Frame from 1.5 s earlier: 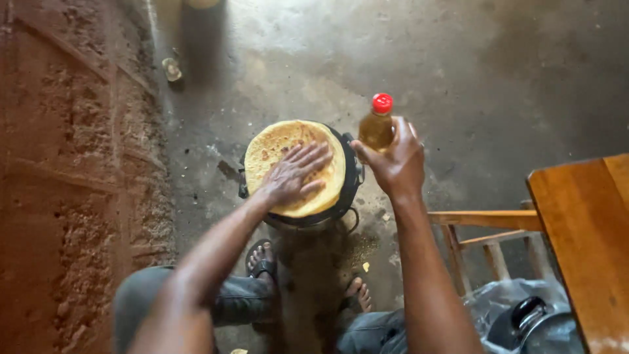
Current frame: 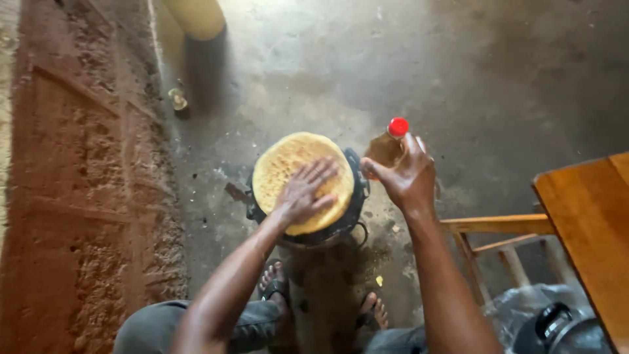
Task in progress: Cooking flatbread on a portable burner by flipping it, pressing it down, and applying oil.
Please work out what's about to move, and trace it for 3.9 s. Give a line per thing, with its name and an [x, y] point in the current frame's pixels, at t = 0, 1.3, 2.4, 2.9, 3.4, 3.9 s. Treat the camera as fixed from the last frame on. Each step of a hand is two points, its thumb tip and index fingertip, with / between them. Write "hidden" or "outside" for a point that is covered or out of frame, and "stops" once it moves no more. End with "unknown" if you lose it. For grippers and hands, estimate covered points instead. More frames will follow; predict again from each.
oil bottle with red cap: [385, 149] [383, 154] [367, 265] [371, 256] stops
metal spoon: hidden hidden [392, 256] [415, 261] [444, 264] [448, 272]
stack of cooked flatbreads: [303, 183] [299, 179] [305, 193] [303, 198] stops
left hand: [338, 200]/[340, 166] [337, 177]/[324, 149] [328, 192]/[316, 162] [326, 215]/[331, 181] [309, 138]/[292, 120] [310, 154]/[304, 156]
right hand: [361, 165]/[389, 146] [365, 168]/[395, 135] [356, 272]/[352, 254] [375, 276]/[374, 248] [402, 249]/[405, 240] [410, 257]/[413, 248]

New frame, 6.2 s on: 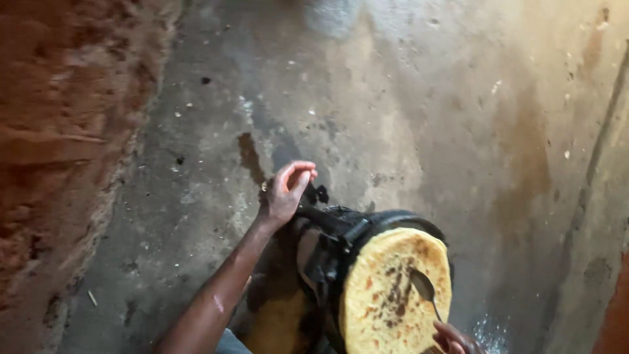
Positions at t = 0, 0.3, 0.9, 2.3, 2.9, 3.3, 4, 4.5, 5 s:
metal spoon: [429, 295] [510, 321] outside outside outside outside outside outside outside
stack of cooked flatbreads: [396, 293] [396, 293] [396, 297] [393, 271] [394, 276] [400, 268] [367, 241] [398, 279] [404, 271]
left hand: [307, 173]/[313, 169] [440, 267]/[452, 247] [438, 326]/[439, 289] [410, 318]/[437, 289] [421, 305]/[444, 274] [438, 291]/[447, 256] [402, 231]/[388, 215] [462, 280]/[423, 254] [410, 315]/[443, 295]
right hand: [457, 342]/[440, 327] outside/[519, 350] outside outside outside outside/[487, 349] outside outside outside

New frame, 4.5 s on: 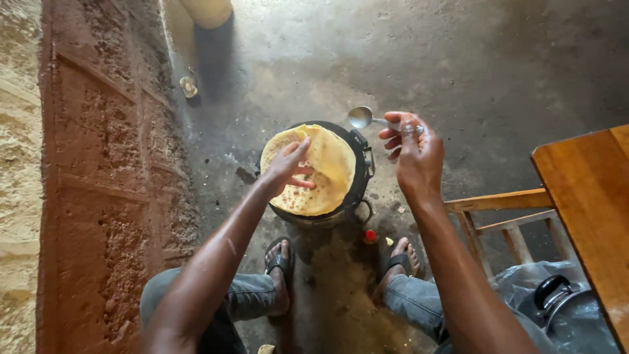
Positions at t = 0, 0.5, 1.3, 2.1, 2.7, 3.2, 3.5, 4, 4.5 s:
metal spoon: [375, 120] [379, 116] [400, 119] [376, 158] [367, 161] [368, 172] [376, 172] [382, 190] [391, 220]
stack of cooked flatbreads: [308, 169] [303, 162] [306, 168] [308, 172] [304, 163] [304, 164] [311, 170] [283, 152] [394, 202]
left hand: [309, 137]/[311, 145] [333, 182]/[339, 154] [346, 182]/[344, 150] [345, 185]/[345, 155] [337, 168]/[330, 140] [336, 172]/[336, 144] [322, 146]/[309, 133] [303, 163]/[295, 157] [408, 148]/[407, 143]
right hand: [407, 117]/[386, 117] [408, 112]/[388, 112] [425, 109]/[405, 115] [388, 140]/[378, 150] [377, 147]/[372, 163] [392, 158]/[379, 163] [393, 160]/[378, 165] [282, 164]/[287, 170] [331, 227]/[342, 234]

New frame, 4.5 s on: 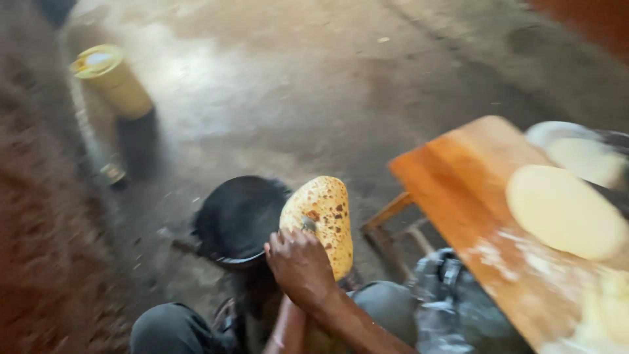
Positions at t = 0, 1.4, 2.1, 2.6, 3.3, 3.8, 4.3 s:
metal spoon: [309, 226] [503, 249] stops
stack of cooked flatbreads: [318, 224] [434, 181] stops
raw rolled dough round: [566, 211] [554, 217] [515, 238] [405, 229] [197, 318] [277, 258] [245, 207]
left hand: [322, 182]/[321, 180] [599, 241]/[592, 228] [536, 207]/[540, 210] [409, 260]/[409, 259] [221, 297]/[219, 314] [252, 209]/[255, 217] [262, 203]/[250, 190]
right hand: [265, 246]/[276, 251] [595, 211]/[609, 223] [586, 328]/[575, 332] [454, 348]/[438, 346] [339, 279]/[332, 277] [301, 163]/[301, 169] [268, 139]/[267, 143]

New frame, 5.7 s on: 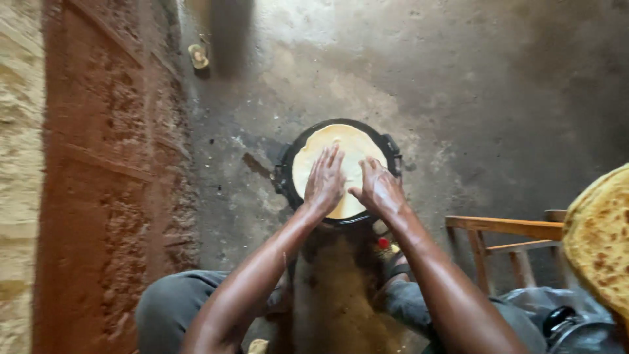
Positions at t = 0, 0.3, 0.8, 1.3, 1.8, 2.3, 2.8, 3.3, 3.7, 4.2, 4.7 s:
metal spoon: outside outside outside outside outside outside outside outside outside outside [413, 150]
stack of cooked flatbreads: [602, 236] [602, 236] [602, 236] [602, 236] [602, 236] [602, 236] [615, 237] [616, 238] outside [579, 221] [366, 161]
left hand: [343, 178]/[342, 152] [326, 193]/[323, 160] [327, 194]/[333, 153] [326, 208]/[333, 157] [403, 234]/[406, 178] [534, 226]/[520, 184] [570, 198]/[549, 204] [587, 189]/[565, 202] [628, 196]/[584, 208] [529, 200]/[523, 192] [345, 147]/[334, 136]
right hand: [349, 190]/[360, 164] [357, 210]/[362, 168] [347, 209]/[359, 162] [348, 213]/[358, 163] [387, 173]/[401, 142] outside outside outside outside [618, 241]/[628, 240] [389, 161]/[404, 165]

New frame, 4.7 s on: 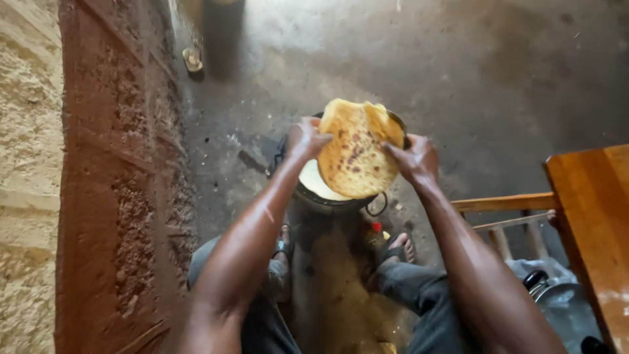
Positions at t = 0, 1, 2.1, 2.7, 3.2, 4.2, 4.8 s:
metal spoon: [401, 133] [385, 146] [434, 125] [410, 133] [399, 155] [448, 214] [398, 229]
stack of cooked flatbreads: [359, 148] [335, 157] [329, 156] [333, 152] [336, 154] [312, 150] [314, 150]
left hand: [338, 138]/[327, 129] [313, 132]/[304, 109] [355, 157]/[344, 131] [345, 149]/[330, 129] [347, 119]/[341, 124] [335, 146]/[324, 141] [336, 148]/[324, 143]
right hand: [379, 147]/[392, 151] [387, 161]/[387, 157] [429, 133]/[423, 128] [418, 127]/[407, 130] [422, 143]/[409, 145] [400, 211]/[399, 209] [361, 234]/[364, 226]

